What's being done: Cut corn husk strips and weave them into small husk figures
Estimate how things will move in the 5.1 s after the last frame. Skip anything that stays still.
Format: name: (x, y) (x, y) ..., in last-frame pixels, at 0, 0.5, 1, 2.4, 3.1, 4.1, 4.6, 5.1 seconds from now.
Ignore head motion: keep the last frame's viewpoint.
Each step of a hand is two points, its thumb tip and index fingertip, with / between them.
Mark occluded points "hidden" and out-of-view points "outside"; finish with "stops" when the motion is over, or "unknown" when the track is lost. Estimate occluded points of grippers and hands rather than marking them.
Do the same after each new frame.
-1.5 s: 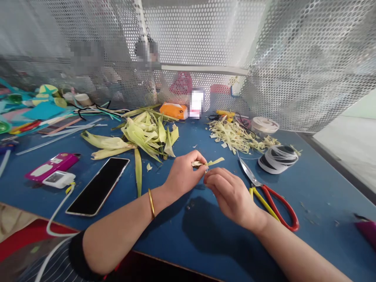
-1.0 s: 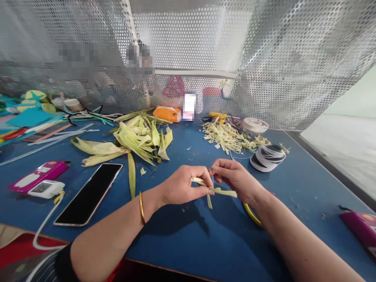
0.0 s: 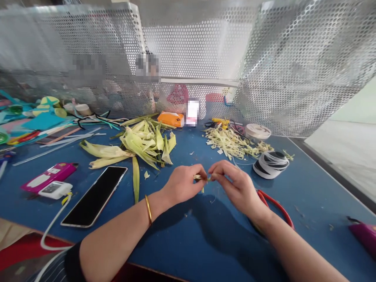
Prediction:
small woven corn husk figure: (206, 179) (202, 171) (208, 188) (201, 177) (204, 204) (198, 205) (201, 201) (200, 200)
left hand: (203, 181)/(206, 182) (203, 171)/(202, 172) (204, 184)/(207, 184) (201, 175)/(203, 176) (205, 199)/(203, 197) (202, 188)/(197, 194) (200, 192)/(203, 190) (201, 190)/(200, 192)
right hand: (215, 174)/(215, 183) (207, 179)/(212, 189) (215, 175)/(213, 183) (210, 175)/(211, 184) (206, 186)/(206, 191) (204, 191)/(205, 199) (202, 188)/(208, 198) (207, 182)/(201, 173)

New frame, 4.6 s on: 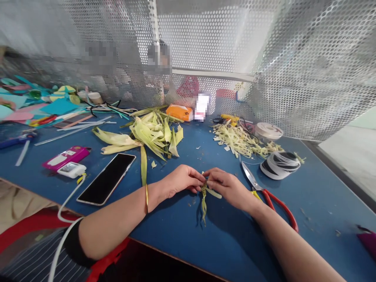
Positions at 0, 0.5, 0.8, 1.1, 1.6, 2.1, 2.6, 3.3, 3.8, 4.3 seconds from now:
small woven corn husk figure: (204, 193) (203, 192) (204, 192) (204, 191) (203, 190) (201, 189) (199, 189) (201, 188) (201, 187) (198, 182)
left hand: (204, 184)/(207, 183) (205, 183)/(204, 184) (206, 183)/(205, 183) (205, 178)/(203, 179) (205, 178)/(203, 177) (203, 180)/(203, 179) (199, 176)/(201, 179) (202, 174)/(204, 178) (199, 175)/(200, 178) (194, 171)/(192, 174)
right hand: (207, 181)/(212, 191) (212, 175)/(207, 167) (211, 182)/(205, 182) (211, 178)/(211, 183) (210, 187)/(209, 189) (211, 180)/(201, 176) (210, 179)/(202, 176) (207, 178)/(203, 180) (210, 177)/(210, 179) (216, 183)/(215, 189)

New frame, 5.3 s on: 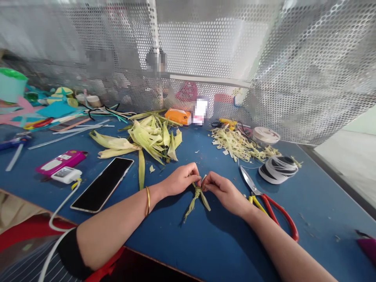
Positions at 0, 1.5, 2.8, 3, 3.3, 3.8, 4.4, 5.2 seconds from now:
left hand: (201, 176)/(198, 180) (208, 184)/(203, 185) (204, 186)/(203, 185) (201, 183)/(203, 184) (196, 179)/(201, 181) (198, 176)/(200, 181) (200, 176)/(201, 180) (197, 172)/(195, 175)
right hand: (205, 184)/(207, 189) (204, 183)/(208, 189) (209, 182)/(202, 178) (209, 184)/(202, 180) (209, 183)/(202, 176) (207, 182)/(201, 177) (208, 179)/(206, 181) (207, 182)/(211, 191)

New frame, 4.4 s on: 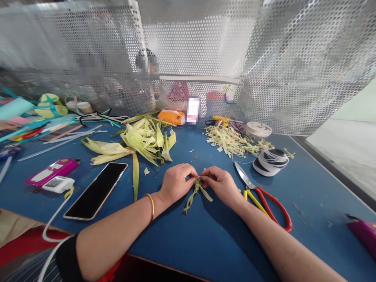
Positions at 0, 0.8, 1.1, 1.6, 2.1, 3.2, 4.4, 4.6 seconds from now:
small woven corn husk figure: (197, 187) (195, 188) (195, 188) (193, 188) (211, 170) (206, 177) (186, 156) (186, 156)
left hand: (194, 175)/(195, 179) (191, 171)/(189, 175) (196, 171)/(192, 175) (196, 174)/(195, 176) (219, 172)/(214, 168) (213, 179)/(213, 178) (192, 155)/(189, 160) (191, 154)/(188, 159)
right hand: (203, 177)/(201, 179) (201, 181)/(205, 189) (199, 180)/(198, 187) (195, 180)/(195, 180) (215, 161)/(215, 167) (215, 162)/(216, 166) (258, 199)/(253, 189) (258, 198)/(256, 196)

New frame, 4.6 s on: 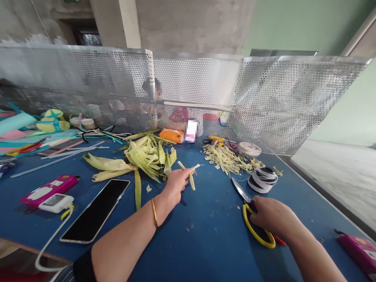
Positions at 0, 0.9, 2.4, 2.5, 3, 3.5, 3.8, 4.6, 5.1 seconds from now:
small woven corn husk figure: (190, 172) (192, 173) (197, 177) (197, 177) (187, 170) (182, 163) (180, 164) (204, 176) (218, 189)
scissors with red and yellow handles: (253, 208) (228, 198) (228, 201) (228, 201) (229, 205) (215, 199) (212, 175) (226, 188) (227, 195)
left hand: (195, 171)/(192, 175) (196, 170)/(192, 175) (202, 174)/(200, 180) (202, 174)/(200, 180) (190, 166)/(190, 168) (183, 159)/(185, 160) (183, 161)/(183, 162) (208, 178)/(205, 177) (220, 191)/(217, 190)
right hand: (258, 215)/(256, 213) (230, 200)/(218, 191) (217, 201)/(224, 210) (217, 201)/(221, 209) (224, 207)/(220, 206) (214, 201)/(209, 189) (211, 179)/(209, 177) (228, 186)/(226, 182) (225, 188)/(224, 192)

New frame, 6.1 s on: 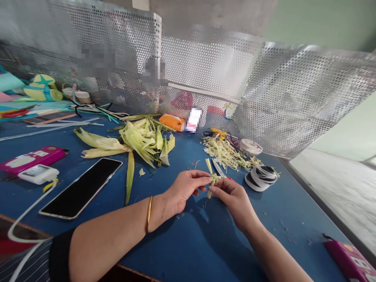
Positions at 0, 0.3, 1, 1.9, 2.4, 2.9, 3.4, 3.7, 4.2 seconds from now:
left hand: (213, 179)/(211, 178) (216, 181)/(213, 178) (218, 178)/(215, 190) (218, 185)/(214, 186) (216, 182)/(213, 183) (217, 182)/(214, 184) (216, 181)/(212, 181) (218, 184)/(214, 186) (219, 186)/(215, 188)
right hand: (210, 185)/(212, 188) (213, 183)/(217, 191) (217, 182)/(215, 185) (217, 181)/(216, 188) (215, 182)/(216, 187) (215, 184)/(213, 177) (218, 179)/(215, 178) (217, 180)/(217, 185) (217, 182)/(218, 187)

